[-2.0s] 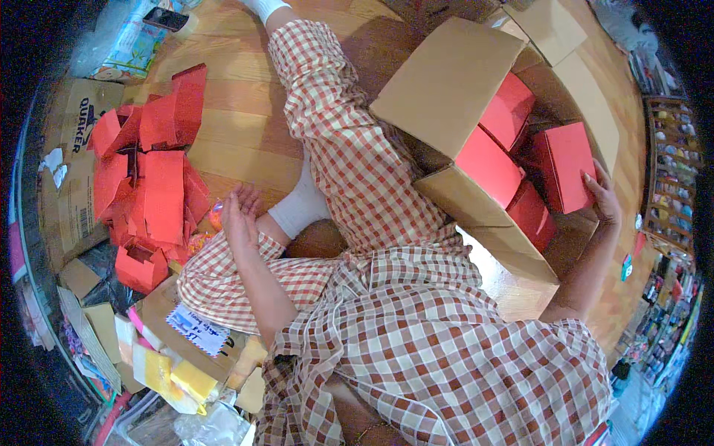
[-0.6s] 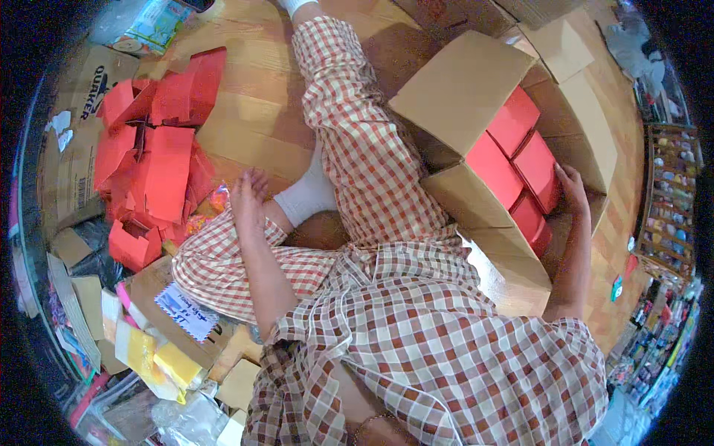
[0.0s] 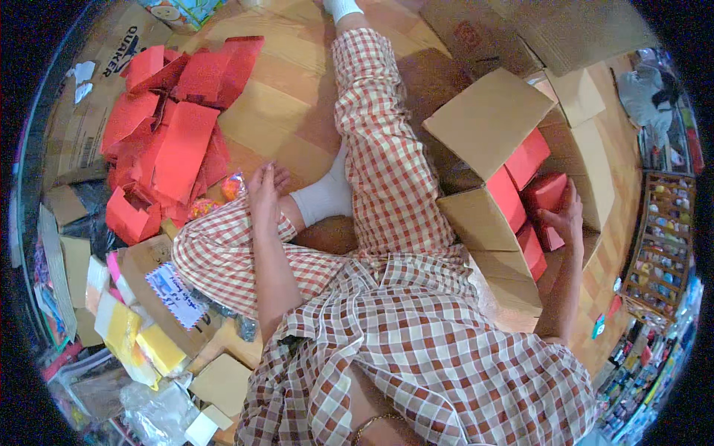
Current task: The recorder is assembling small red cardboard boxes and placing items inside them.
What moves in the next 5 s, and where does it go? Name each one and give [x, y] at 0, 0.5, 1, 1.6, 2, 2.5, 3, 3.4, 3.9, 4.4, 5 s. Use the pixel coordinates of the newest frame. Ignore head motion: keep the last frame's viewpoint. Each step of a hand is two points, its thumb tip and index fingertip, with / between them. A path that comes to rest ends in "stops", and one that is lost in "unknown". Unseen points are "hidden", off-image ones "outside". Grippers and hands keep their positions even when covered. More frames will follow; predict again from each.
small red cardboard box: [547, 207] [536, 169] [532, 197] stops
small red folding cardboard box: [184, 152] [184, 152] [184, 152] [184, 152] [184, 152] [179, 146] [212, 163] [257, 158] [289, 135] [272, 148] [254, 146]
left hand: [269, 164]/[275, 161] [267, 166]/[274, 161] [271, 164]/[278, 162] [192, 159]/[191, 153] [184, 169]/[171, 193] [179, 181]/[178, 181] [193, 209]/[193, 204] [238, 196]/[234, 187] [238, 169]/[240, 160] [159, 160]/[187, 124] [182, 189]/[200, 159]
right hand: [543, 216]/[569, 180] [550, 152]/[567, 145] [567, 163]/[578, 153] outside [296, 122]/[296, 119] [313, 131]/[315, 128] [305, 116]/[308, 115] [310, 95]/[314, 82] [341, 66]/[326, 69] [299, 104]/[282, 109] [296, 122]/[284, 99]

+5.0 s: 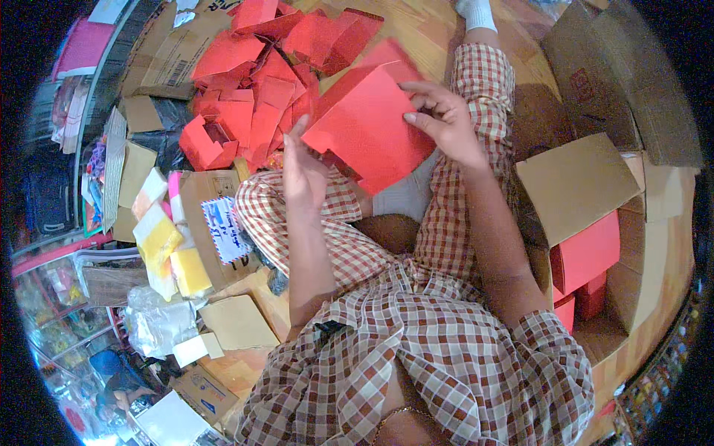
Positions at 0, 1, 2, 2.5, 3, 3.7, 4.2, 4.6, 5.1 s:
small red folding cardboard box: [370, 123] [368, 147] [351, 140] [328, 121] [345, 120] [358, 112] [363, 128] [350, 144] [354, 143]
left hand: [282, 136]/[305, 115] [340, 156]/[323, 117] [299, 152]/[299, 133] [297, 150]/[300, 131] [328, 133]/[337, 108] [220, 139]/[187, 117] [323, 122]/[324, 102] [349, 140]/[323, 120] [369, 143]/[323, 118]
right hand: [409, 115]/[404, 91] [428, 125]/[416, 111] [417, 124]/[397, 119] [411, 123]/[405, 115] [371, 109]/[382, 69] [421, 118]/[410, 117] [423, 119]/[414, 107] [407, 143]/[400, 126] [391, 139]/[401, 122]

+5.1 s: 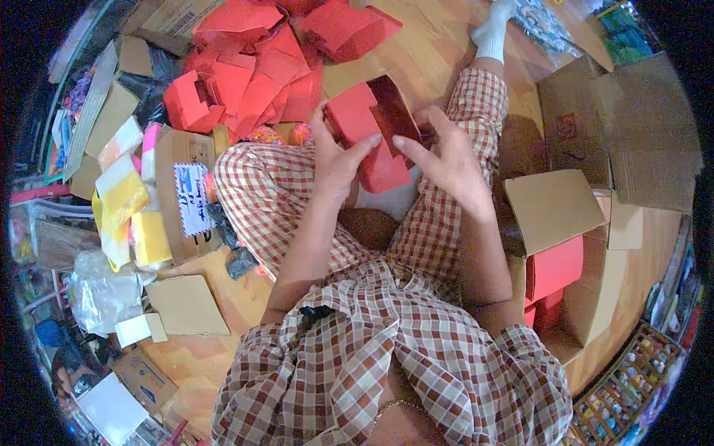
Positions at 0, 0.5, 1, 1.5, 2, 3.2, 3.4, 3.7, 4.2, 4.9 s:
small red folding cardboard box: [374, 132] [359, 136] [375, 152] [372, 159] [372, 155] [363, 156] [369, 157] [378, 151] [385, 149] [418, 155]
left hand: [379, 136]/[334, 101] [363, 138]/[311, 100] [372, 162]/[325, 104] [355, 157]/[329, 104] [362, 146]/[337, 117] [349, 134]/[341, 130] [349, 129]/[339, 125] [378, 152]/[346, 115] [380, 157]/[355, 113] [418, 216]/[434, 216]
right hand: [406, 137]/[415, 124] [405, 170]/[401, 114] [417, 162]/[416, 104] [406, 192]/[403, 144] [400, 164]/[406, 144] [386, 166]/[390, 135] [380, 173]/[387, 138] [387, 158]/[405, 128] [397, 152]/[417, 123] [447, 136]/[434, 132]

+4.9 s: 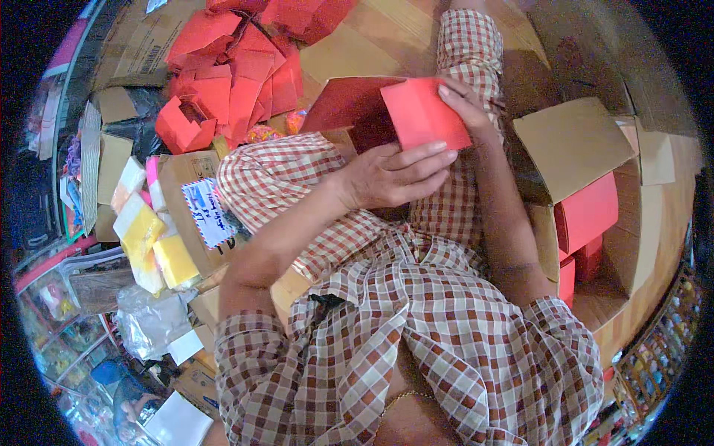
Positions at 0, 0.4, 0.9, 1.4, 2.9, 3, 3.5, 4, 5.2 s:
small red folding cardboard box: [407, 115] [389, 123] [392, 53] [372, 94] [390, 87] [390, 86] [392, 89] [400, 93] [380, 95]
clear packets of colorful items: [281, 127] [281, 127] [281, 127] [281, 127] [305, 122] [310, 120] [333, 89] [377, 80] [365, 91]
left hand: [421, 180]/[438, 177] [387, 103]/[401, 83] [390, 116]/[396, 111] [396, 171]/[398, 155] [312, 120]/[297, 119] [306, 122]/[293, 119] [314, 80]/[308, 66] [362, 98]/[356, 88] [355, 85]/[335, 73]
right hand: [436, 87]/[423, 86] [437, 67]/[424, 65] [415, 80]/[438, 56] [399, 87]/[410, 69] [426, 77]/[427, 75] [423, 77]/[422, 76] [418, 82]/[418, 77] [414, 83]/[414, 76] [406, 90]/[407, 84]

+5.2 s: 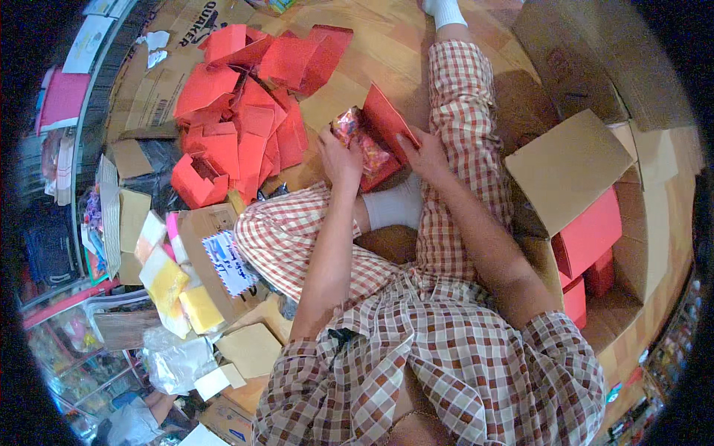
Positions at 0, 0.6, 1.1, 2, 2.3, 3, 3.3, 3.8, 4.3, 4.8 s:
clear packets of colorful items: [361, 140] [372, 141] [369, 141] [366, 146] [366, 143] [380, 154] stops
left hand: [352, 136]/[332, 126] [366, 154]/[358, 135] [371, 150]/[360, 136] [372, 160]/[367, 153] [378, 162]/[379, 154] [353, 140]/[347, 125] [347, 131]/[347, 129] [350, 142]/[343, 128] [353, 136]/[339, 123] [356, 141]/[353, 130]
right hand: [399, 136]/[401, 129] [397, 134]/[398, 126] [399, 135]/[399, 127] [398, 135]/[398, 128] [400, 133]/[396, 124] [404, 135]/[405, 126] [408, 144]/[411, 133] [392, 150]/[395, 137] [395, 133]/[393, 122] [406, 144]/[393, 127]

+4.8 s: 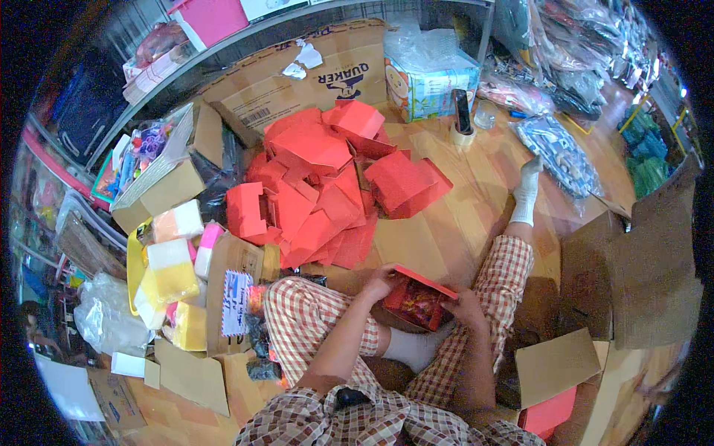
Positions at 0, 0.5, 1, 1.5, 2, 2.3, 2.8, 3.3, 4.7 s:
small red folding cardboard box: [417, 299] [415, 301] [413, 300] [441, 277] [403, 298] [409, 305] [401, 310] [403, 307] [397, 299]
clear packets of colorful items: [418, 302] [413, 306] [412, 302] [438, 268] [397, 298] [408, 302] hidden hidden hidden
left hand: [403, 279]/[406, 269] [403, 276]/[405, 272] [400, 276]/[403, 265] [373, 279]/[390, 270] [365, 288]/[388, 284] [375, 292]/[395, 291] [382, 301]/[402, 292] [378, 295]/[399, 289] [379, 295]/[403, 287]
right hand: [442, 304]/[440, 287] [439, 290]/[437, 282] [436, 296]/[437, 286] [463, 294]/[466, 285] [476, 334]/[454, 299] [441, 318]/[449, 291] [404, 333]/[427, 301] [411, 331]/[428, 300] [410, 315]/[416, 292]

